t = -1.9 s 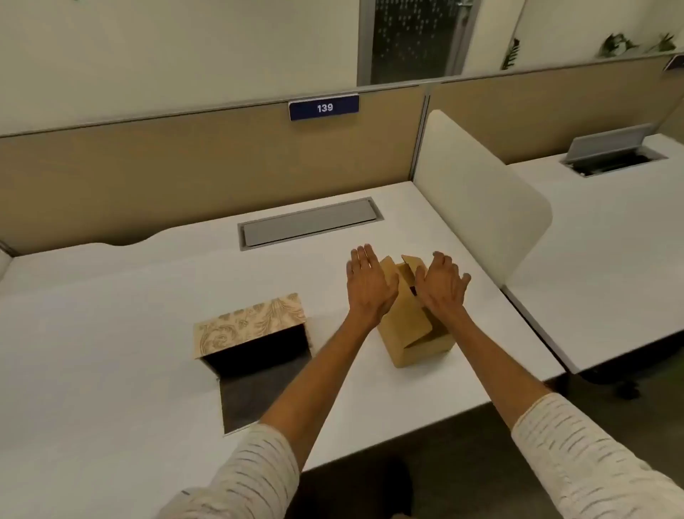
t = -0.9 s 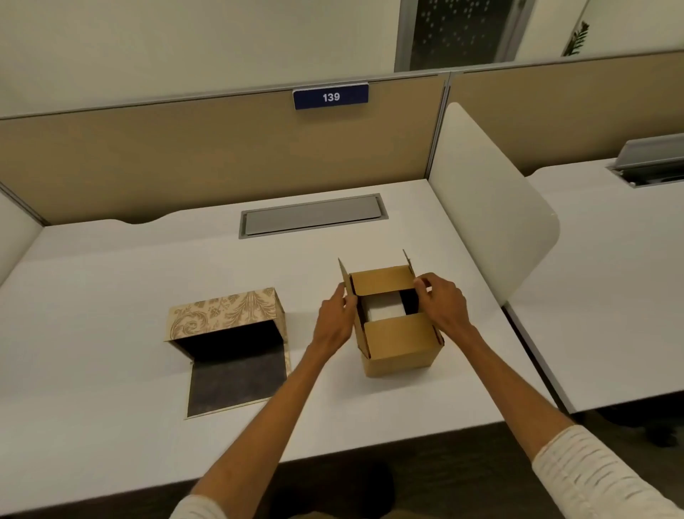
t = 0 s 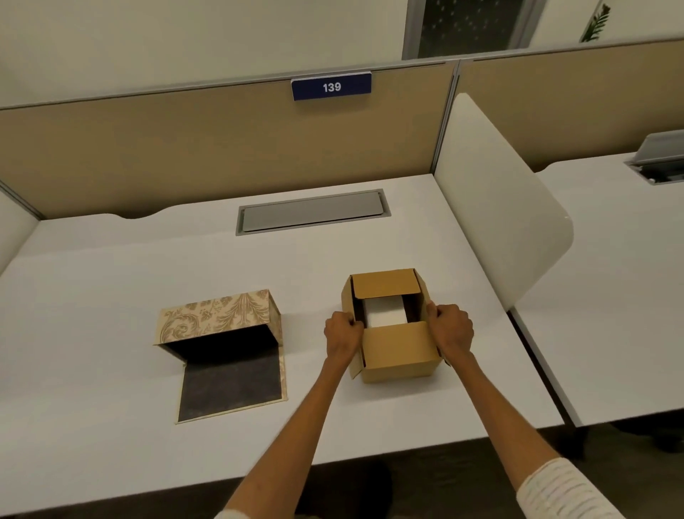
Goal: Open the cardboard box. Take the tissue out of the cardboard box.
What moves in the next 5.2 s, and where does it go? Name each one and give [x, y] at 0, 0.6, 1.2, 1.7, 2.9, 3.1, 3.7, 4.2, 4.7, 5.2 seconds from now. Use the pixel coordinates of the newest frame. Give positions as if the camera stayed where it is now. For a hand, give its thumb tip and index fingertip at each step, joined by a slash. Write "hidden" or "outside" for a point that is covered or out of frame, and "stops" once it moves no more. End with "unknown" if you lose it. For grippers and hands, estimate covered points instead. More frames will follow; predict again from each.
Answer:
stack of white tissues: [386, 315] [386, 315] [386, 315] [386, 315] [390, 321] [389, 321] [388, 322] [386, 321] [391, 314] [381, 300]
left hand: [353, 329]/[349, 333] [367, 304]/[355, 271] [365, 252]/[351, 245] [372, 265]/[372, 253] [392, 295]/[369, 280] [394, 295]/[360, 295] [394, 291]/[370, 298] [394, 290]/[372, 297] [399, 277]/[395, 291] [370, 253]/[366, 264]
right hand: [433, 305]/[433, 328] [411, 307]/[412, 315] [409, 346]/[423, 362] [407, 374]/[410, 359] [385, 336]/[406, 329] [380, 334]/[395, 337] [376, 337]/[390, 340] [374, 332]/[384, 336] [381, 319]/[386, 322] [377, 307]/[382, 307]

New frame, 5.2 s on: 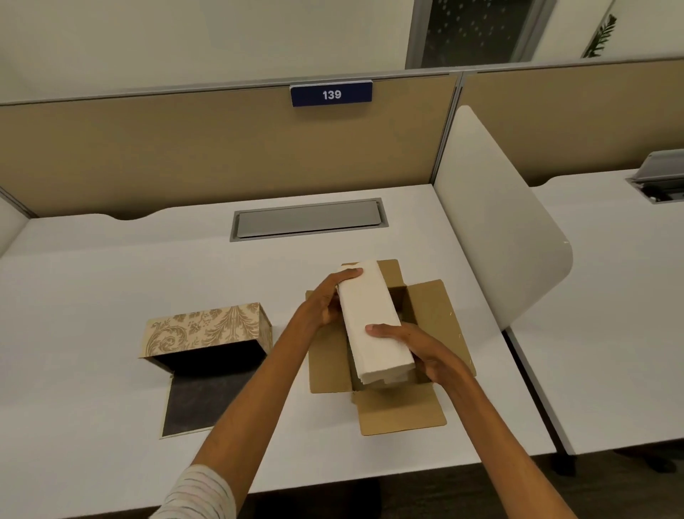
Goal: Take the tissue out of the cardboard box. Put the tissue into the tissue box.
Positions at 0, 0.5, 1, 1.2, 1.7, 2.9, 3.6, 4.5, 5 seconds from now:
stack of white tissues: [373, 322] [276, 314] [185, 364] [186, 376] [206, 372] [205, 377] stops
floral patterned tissue box: [208, 351] [208, 351] [208, 351] [208, 351] [208, 351] [208, 351] [208, 351] [208, 337] [203, 354]
left hand: [364, 272]/[360, 280] [234, 294]/[237, 297] [140, 361]/[149, 356] [143, 376]/[153, 373] [169, 373]/[171, 374] [171, 369]/[163, 362] [142, 355]/[128, 340] [183, 336]/[174, 312] [183, 364]/[166, 337]
right hand: [369, 330]/[374, 328] [299, 305]/[313, 305] [210, 340]/[246, 335] [207, 356]/[244, 349] [232, 353]/[266, 350] [234, 351]/[262, 338] [241, 350]/[265, 327] [206, 335]/[230, 302] [199, 362]/[225, 325]

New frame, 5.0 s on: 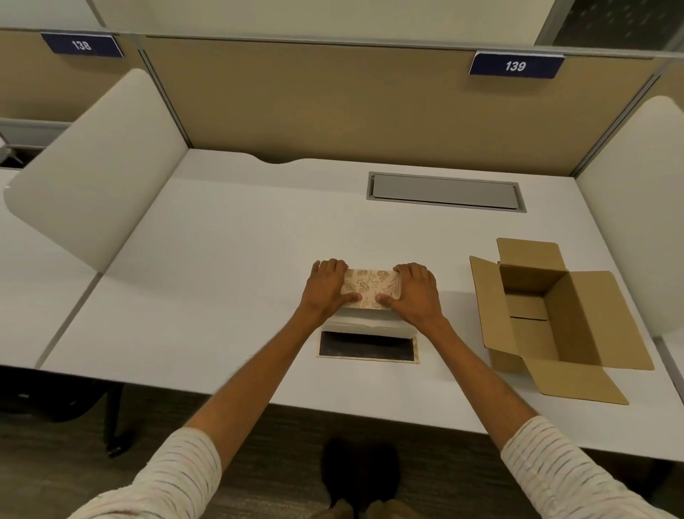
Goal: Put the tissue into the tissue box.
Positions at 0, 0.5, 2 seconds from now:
floral patterned tissue box: [370, 293] [370, 311] [371, 319]
left hand: [362, 297]/[344, 270] [367, 319]/[344, 286] [360, 303]/[332, 269]
right hand: [376, 298]/[397, 271] [375, 311]/[397, 288] [394, 307]/[407, 291]

